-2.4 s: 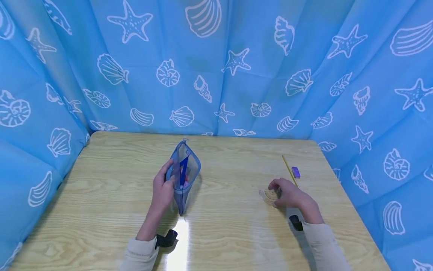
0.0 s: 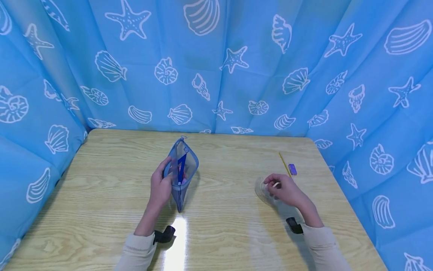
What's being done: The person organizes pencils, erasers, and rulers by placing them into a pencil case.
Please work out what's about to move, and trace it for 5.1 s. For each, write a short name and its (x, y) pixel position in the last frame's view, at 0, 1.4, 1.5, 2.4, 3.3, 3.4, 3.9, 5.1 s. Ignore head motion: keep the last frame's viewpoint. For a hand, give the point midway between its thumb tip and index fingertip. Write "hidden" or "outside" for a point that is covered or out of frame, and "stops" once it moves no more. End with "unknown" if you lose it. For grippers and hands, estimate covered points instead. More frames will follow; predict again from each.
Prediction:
clear plastic protractor: (262, 187) (254, 182) (253, 181) (240, 179) (219, 168) (217, 166) (211, 159) (195, 152)
right hand: (267, 184) (259, 175) (258, 174) (246, 173) (224, 163) (222, 160) (217, 153) (201, 146)

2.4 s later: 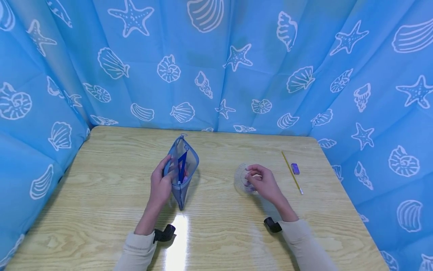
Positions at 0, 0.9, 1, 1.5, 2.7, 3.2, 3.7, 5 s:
clear plastic protractor: (242, 178) (221, 167) (219, 165) (213, 158) (198, 151) (189, 158) (189, 163) hidden
right hand: (248, 172) (226, 161) (225, 159) (219, 152) (203, 144) (195, 147) (198, 150) (274, 159)

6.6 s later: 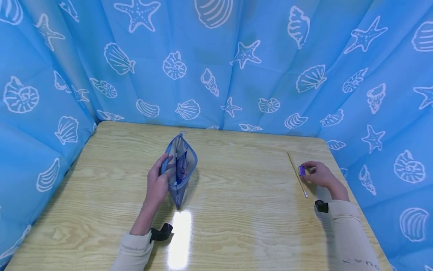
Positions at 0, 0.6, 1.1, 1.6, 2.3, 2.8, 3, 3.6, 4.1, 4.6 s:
purple eraser: (302, 171) (301, 169) (292, 169) (282, 171) (265, 174) (253, 175) (248, 173) (231, 164) (217, 156) (206, 152)
yellow pencil: (297, 175) (292, 175) (287, 179) stops
right hand: (301, 171) (299, 169) (291, 169) (282, 171) (266, 174) (255, 175) (250, 174) (233, 165) (220, 157) (209, 154)

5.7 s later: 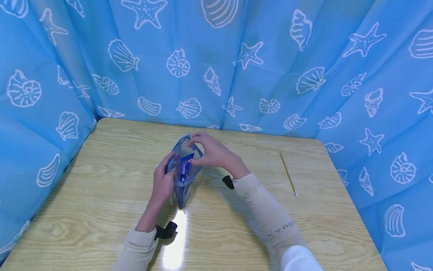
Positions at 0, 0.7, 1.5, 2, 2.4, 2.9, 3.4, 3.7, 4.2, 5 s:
yellow pencil: (288, 175) (288, 175) (288, 175) (288, 175) (289, 172) (284, 167) (282, 164) (284, 166) (284, 172) (272, 166)
right hand: (194, 154) (234, 156) (280, 162) (290, 167) (288, 168) (285, 168) (283, 168) (284, 164) (281, 160) (274, 155)

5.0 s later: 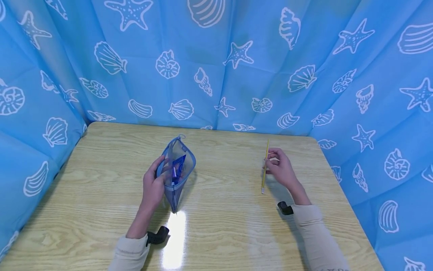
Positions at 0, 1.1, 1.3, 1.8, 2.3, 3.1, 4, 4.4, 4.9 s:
yellow pencil: (265, 166) (243, 167) (237, 166) (226, 162) (216, 152) (179, 154) (175, 161) (174, 164) (171, 165)
right hand: (268, 154) (247, 155) (241, 154) (231, 150) (222, 142) (186, 142) (178, 152) stops

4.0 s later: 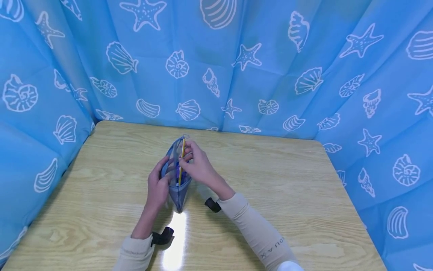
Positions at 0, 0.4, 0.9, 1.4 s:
right hand: (185, 152) (185, 153) (185, 152) (195, 152)

